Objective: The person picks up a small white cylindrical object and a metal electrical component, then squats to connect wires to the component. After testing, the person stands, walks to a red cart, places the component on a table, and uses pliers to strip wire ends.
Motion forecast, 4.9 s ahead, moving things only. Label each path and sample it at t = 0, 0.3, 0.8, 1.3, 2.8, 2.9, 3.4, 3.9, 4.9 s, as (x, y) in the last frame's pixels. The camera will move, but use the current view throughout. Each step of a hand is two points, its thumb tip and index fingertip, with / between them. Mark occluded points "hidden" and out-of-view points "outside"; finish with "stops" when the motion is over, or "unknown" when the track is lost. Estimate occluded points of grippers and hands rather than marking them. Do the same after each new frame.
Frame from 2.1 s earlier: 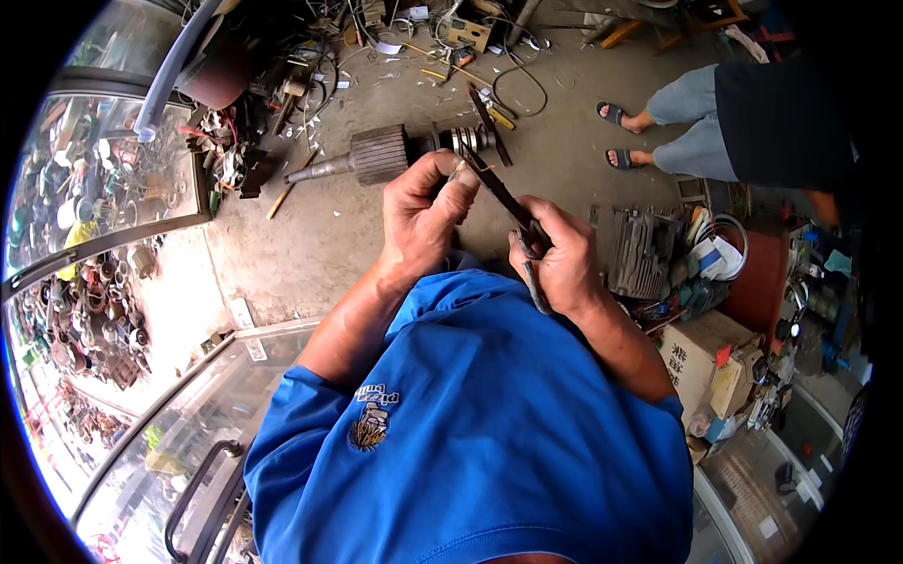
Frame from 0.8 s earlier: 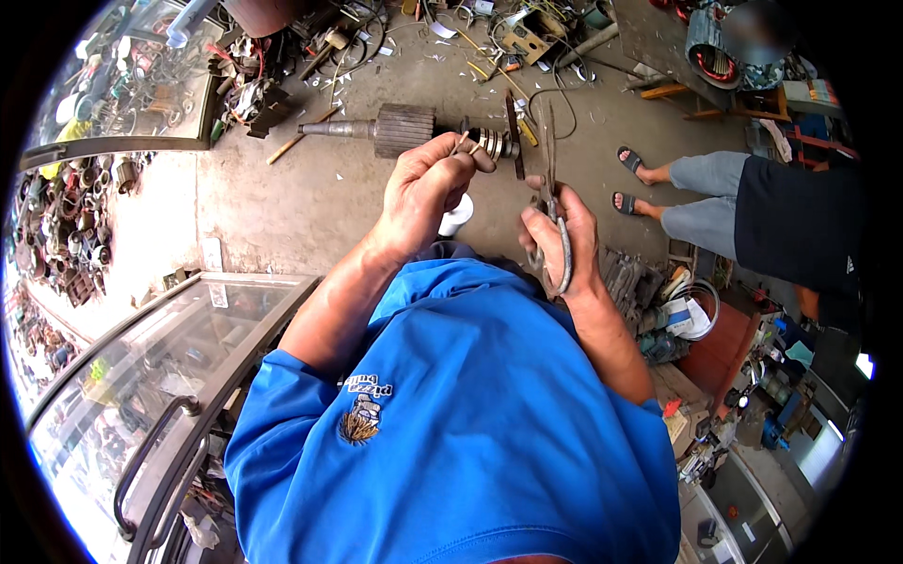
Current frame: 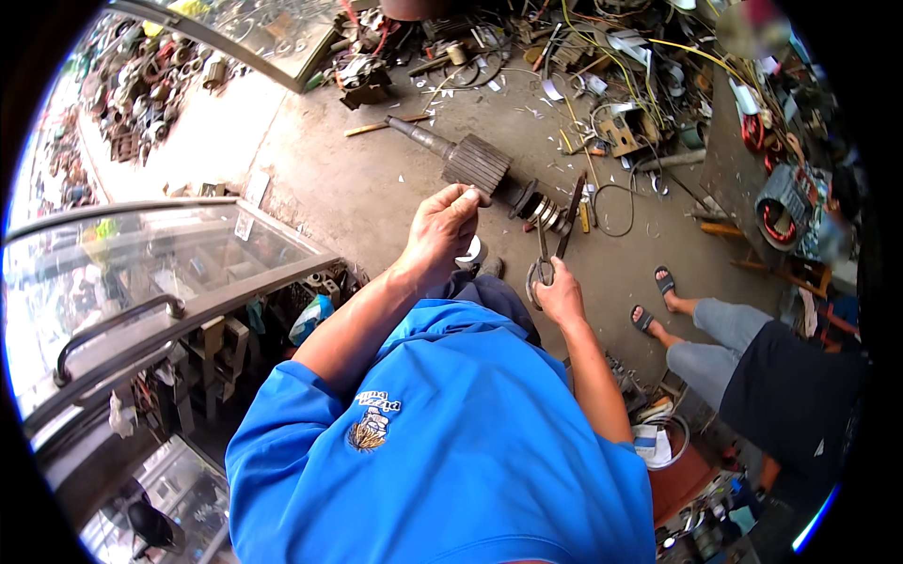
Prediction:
large metal scissors: (545, 261) (536, 252) (394, 123) hidden hidden hidden hidden hidden hidden
white cylindrical capacitor with wires: (468, 251) (415, 241) (343, 193) hidden (508, 305) (520, 310) (582, 348) (595, 356) (577, 307)
left hand: (474, 193)/(485, 206) (395, 198)/(404, 207) (327, 174)/(335, 182) (296, 159)/(304, 166) (554, 258)/(557, 266) (534, 309)/(557, 296) (567, 368)/(617, 330) (549, 323)/(579, 288) (566, 302)/(579, 297)
right hand: (537, 284)/(557, 260) (524, 270)/(533, 246) (413, 138)/(414, 117) (330, 128)/(332, 117) (580, 300)/(570, 278) (612, 324)/(606, 300) (597, 364)/(604, 352) (616, 401)/(626, 372) (591, 357)/(604, 348)

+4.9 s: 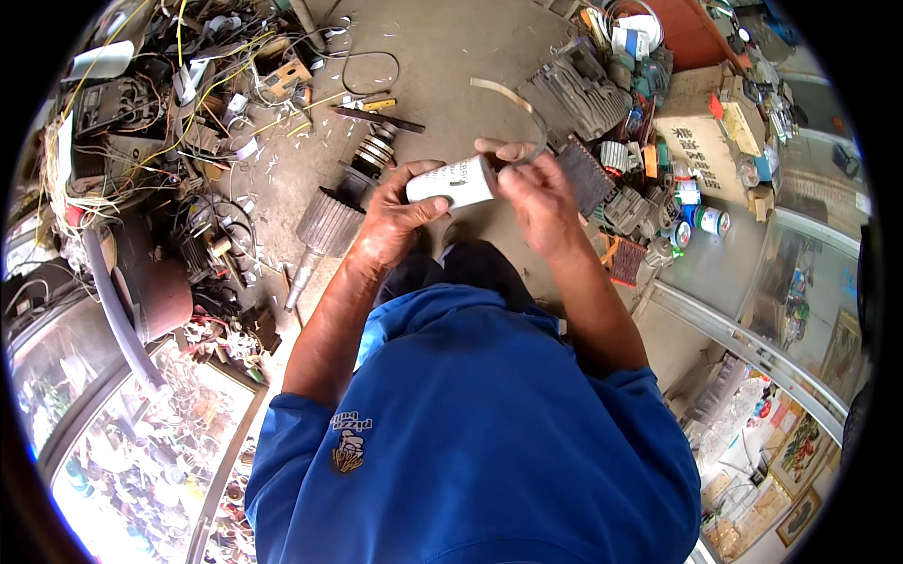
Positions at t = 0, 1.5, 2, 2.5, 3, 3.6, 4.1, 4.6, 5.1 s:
white cylindrical capacitor with wires: (451, 183) (545, 2) outside outside outside hidden hidden hidden hidden
left hand: (445, 198)/(444, 169) outside outside outside outside unknown
right hand: (511, 170)/(502, 151) outside outside outside outside unknown

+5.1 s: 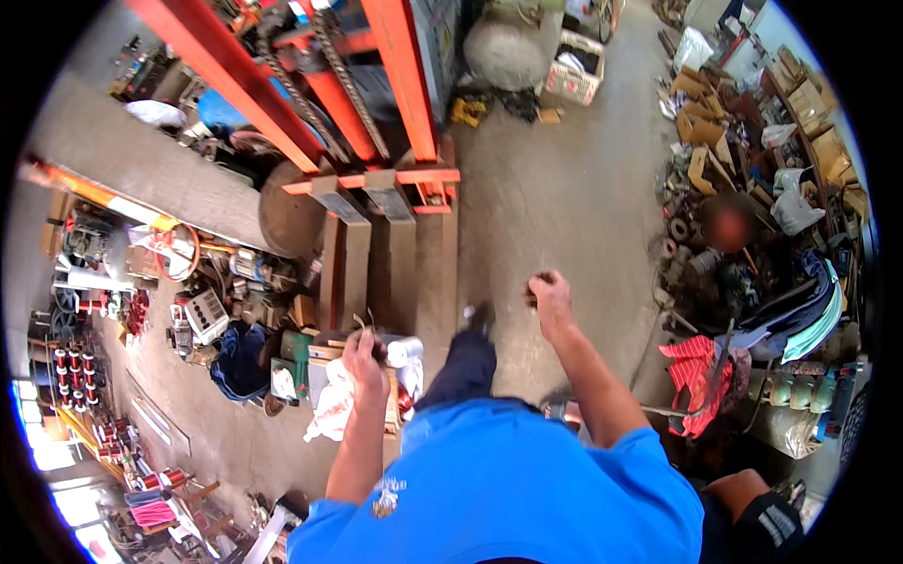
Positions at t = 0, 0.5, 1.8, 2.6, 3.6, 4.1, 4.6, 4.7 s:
white cylindrical capacitor with wires: (401, 351) (504, 156) (454, 88) (484, 85) (496, 92) (498, 87) (522, 91) (530, 92)
left hand: (367, 330)/(371, 331) (472, 142)/(476, 146) (441, 90)/(446, 93) (473, 89)/(478, 90) (474, 93)/(482, 94) (477, 86)/(482, 88) (497, 90)/(495, 92) (507, 95)/(503, 97)
right hand: (533, 283)/(532, 279) (609, 196)/(607, 194) outside outside unknown

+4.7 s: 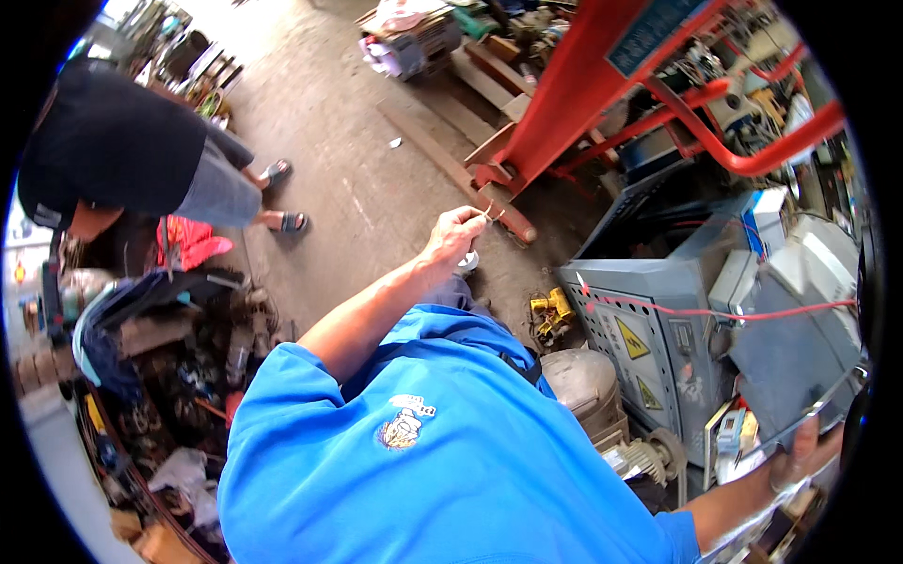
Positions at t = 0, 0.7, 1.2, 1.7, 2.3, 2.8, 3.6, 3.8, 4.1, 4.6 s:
white cylindrical capacitor with wires: (467, 261) (337, 201) (282, 120) (266, 63) (231, 15) (207, 26) (181, 6) (175, 12) (177, 8) outside
grey insulation tester with metal handle: (797, 338) outside outside outside outside outside outside outside stops
red test lead with alligator clip: (587, 293) (393, 112) (311, 57) (285, 1) outside hidden hidden hidden hidden hidden
black test lead with orange clip: hidden hidden (288, 56) (257, 13) outside hidden hidden hidden hidden hidden
left hand: (482, 223)/(487, 224) (324, 167)/(330, 164) (266, 101)/(268, 100) (253, 57)/(254, 58) (217, 21)/(218, 21) (192, 33)/(192, 34) (166, 15)/(165, 16) (165, 17)/(163, 19) (167, 15)/(166, 16) outside

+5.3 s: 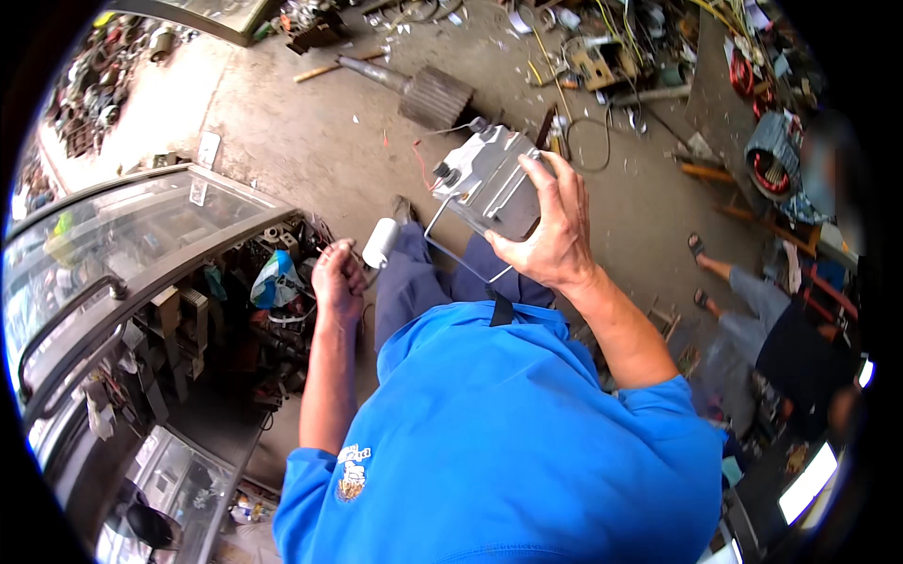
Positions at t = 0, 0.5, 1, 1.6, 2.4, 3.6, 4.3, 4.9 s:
white cylindrical capacitor with wires: (380, 243) (355, 274) (315, 277) (290, 332) (389, 211) hidden (386, 196) (389, 198)
grey insulation tester with metal handle: (494, 183) (511, 276) (491, 271) (463, 228) (484, 248) (465, 242) stops
red test lead with alligator clip: (419, 147) (468, 243) (469, 235) (404, 166) (416, 182) stops
left hand: (345, 244)/(351, 245) (360, 289)/(356, 288) (330, 321)/(327, 318) (309, 387)/(306, 386) (383, 225)/(377, 227) (392, 197)/(394, 199) (379, 176)/(380, 177) (384, 189)/(387, 187)
right hand: (502, 232)/(530, 159) (498, 304)/(538, 276) (480, 315)/(529, 290) (454, 263)/(488, 236) (478, 262)/(504, 252) (401, 194)/(402, 194) (425, 190)/(426, 190) (393, 186)/(393, 186)

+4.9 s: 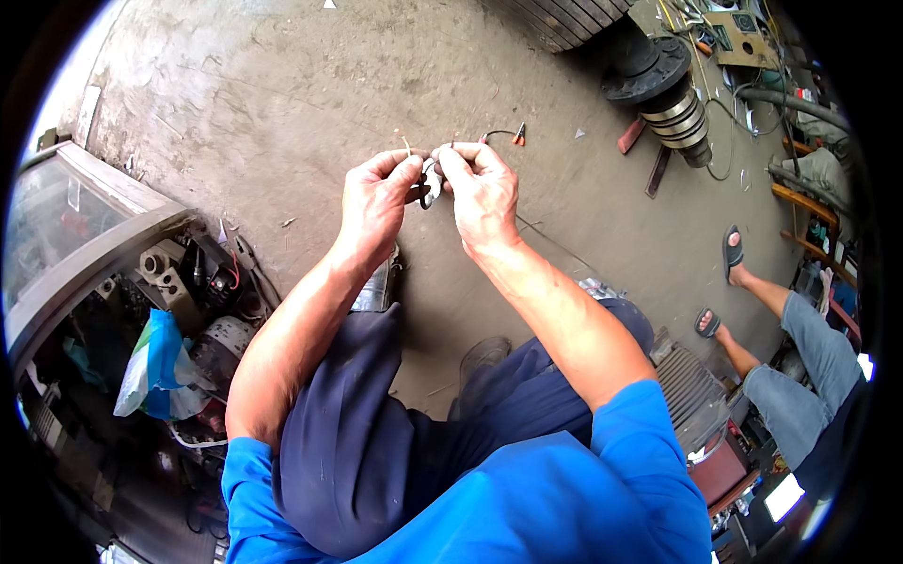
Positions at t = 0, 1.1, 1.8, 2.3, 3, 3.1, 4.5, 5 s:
white cylindrical capacitor with wires: (430, 183) (432, 183) (427, 177) (432, 185) (441, 198) (441, 199) (440, 206) hidden
red test lead with alligator clip: (482, 149) (482, 149) (491, 145) (493, 173) (491, 169) (488, 167) (447, 213) hidden
black test lead with orange clip: (519, 135) (519, 135) (519, 135) (519, 135) (519, 135) (519, 135) (508, 160) (491, 179)
left hand: (419, 160)/(423, 154) (423, 164)/(426, 151) (414, 149)/(417, 145) (465, 179)/(466, 184) (457, 178)/(460, 184) (455, 177)/(458, 181) (464, 165)/(466, 173) (467, 173)/(466, 177)
right hand: (447, 152)/(443, 153) (458, 163)/(454, 167) (484, 148)/(494, 151) (497, 183)/(493, 174) (501, 171)/(499, 162) (506, 163)/(508, 153) (510, 164)/(502, 152) (479, 184)/(480, 183)

